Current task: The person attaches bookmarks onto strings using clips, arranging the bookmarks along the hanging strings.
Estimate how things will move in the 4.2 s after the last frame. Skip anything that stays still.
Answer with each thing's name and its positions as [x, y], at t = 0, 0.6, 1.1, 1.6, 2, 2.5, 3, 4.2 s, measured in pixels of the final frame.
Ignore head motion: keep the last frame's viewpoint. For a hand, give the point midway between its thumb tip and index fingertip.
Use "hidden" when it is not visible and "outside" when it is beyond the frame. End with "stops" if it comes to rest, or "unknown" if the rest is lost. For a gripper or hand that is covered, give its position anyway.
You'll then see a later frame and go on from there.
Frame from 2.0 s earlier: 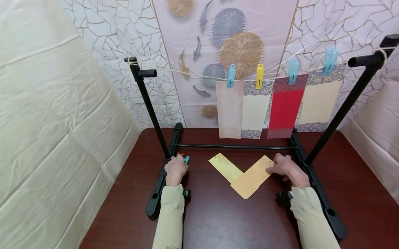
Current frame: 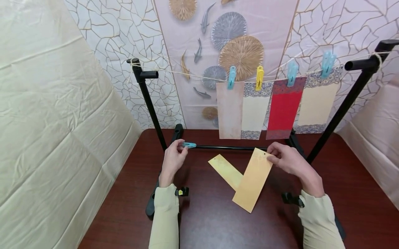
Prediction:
orange paper bookmark: [253, 180] [245, 180] [239, 179] [236, 172] [232, 164] [230, 152] [222, 135] [208, 110]
light blue clothes clip: [190, 145] [191, 141] [191, 140] [192, 133] [193, 124] [198, 111] [199, 96] [204, 69]
left hand: [190, 143] [193, 139] [191, 134] [193, 128] [195, 120] [202, 108] [205, 92] [210, 61]
right hand: [270, 156] [261, 155] [251, 155] [245, 152] [241, 145] [238, 133] [233, 115] [218, 86]

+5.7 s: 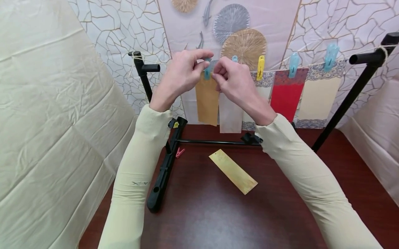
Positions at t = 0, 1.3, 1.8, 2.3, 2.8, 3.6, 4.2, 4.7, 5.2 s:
yellow paper bookmark: [233, 172] [233, 172] [233, 172] [233, 172] [233, 172] [233, 172] [233, 172] [220, 166] [227, 168]
left hand: [215, 61] [201, 63] [189, 80] [184, 104] [186, 125] [189, 143] [189, 147] [190, 152] [191, 150]
right hand: [217, 76] [233, 94] [238, 115] [240, 132] [235, 145] [234, 162] [232, 168] [236, 167] [238, 172]

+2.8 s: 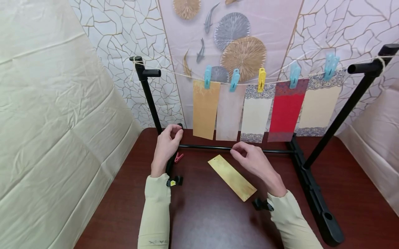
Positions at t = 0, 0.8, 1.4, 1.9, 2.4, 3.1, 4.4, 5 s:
yellow paper bookmark: [232, 178] [232, 178] [232, 178] [230, 177] [231, 178] [230, 178] [222, 177] [217, 165]
red clothes clip: [178, 158] hidden hidden hidden hidden hidden [185, 139] [183, 131]
left hand: [186, 129] [189, 147] [188, 151] [189, 156] [190, 155] [193, 153] [189, 135] [187, 128]
right hand: [235, 151] [233, 167] [231, 174] [235, 173] [237, 178] [238, 177] [231, 176] [227, 166]

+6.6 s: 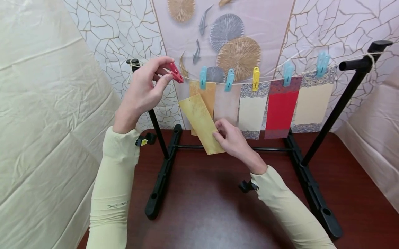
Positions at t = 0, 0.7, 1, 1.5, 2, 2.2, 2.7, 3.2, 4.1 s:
yellow paper bookmark: [203, 124] [188, 114] [183, 111] [179, 111] [178, 110] [178, 109] [180, 109] stops
red clothes clip: [176, 73] [177, 64] [178, 65] [178, 65] [179, 73] stops
left hand: [177, 70] [181, 60] [182, 59] [181, 60] [182, 67] [183, 68] [185, 69] [180, 68] [170, 93]
right hand: [217, 131] [200, 123] [196, 122] [190, 122] [190, 121] [191, 120] [192, 118] [199, 124] [236, 136]

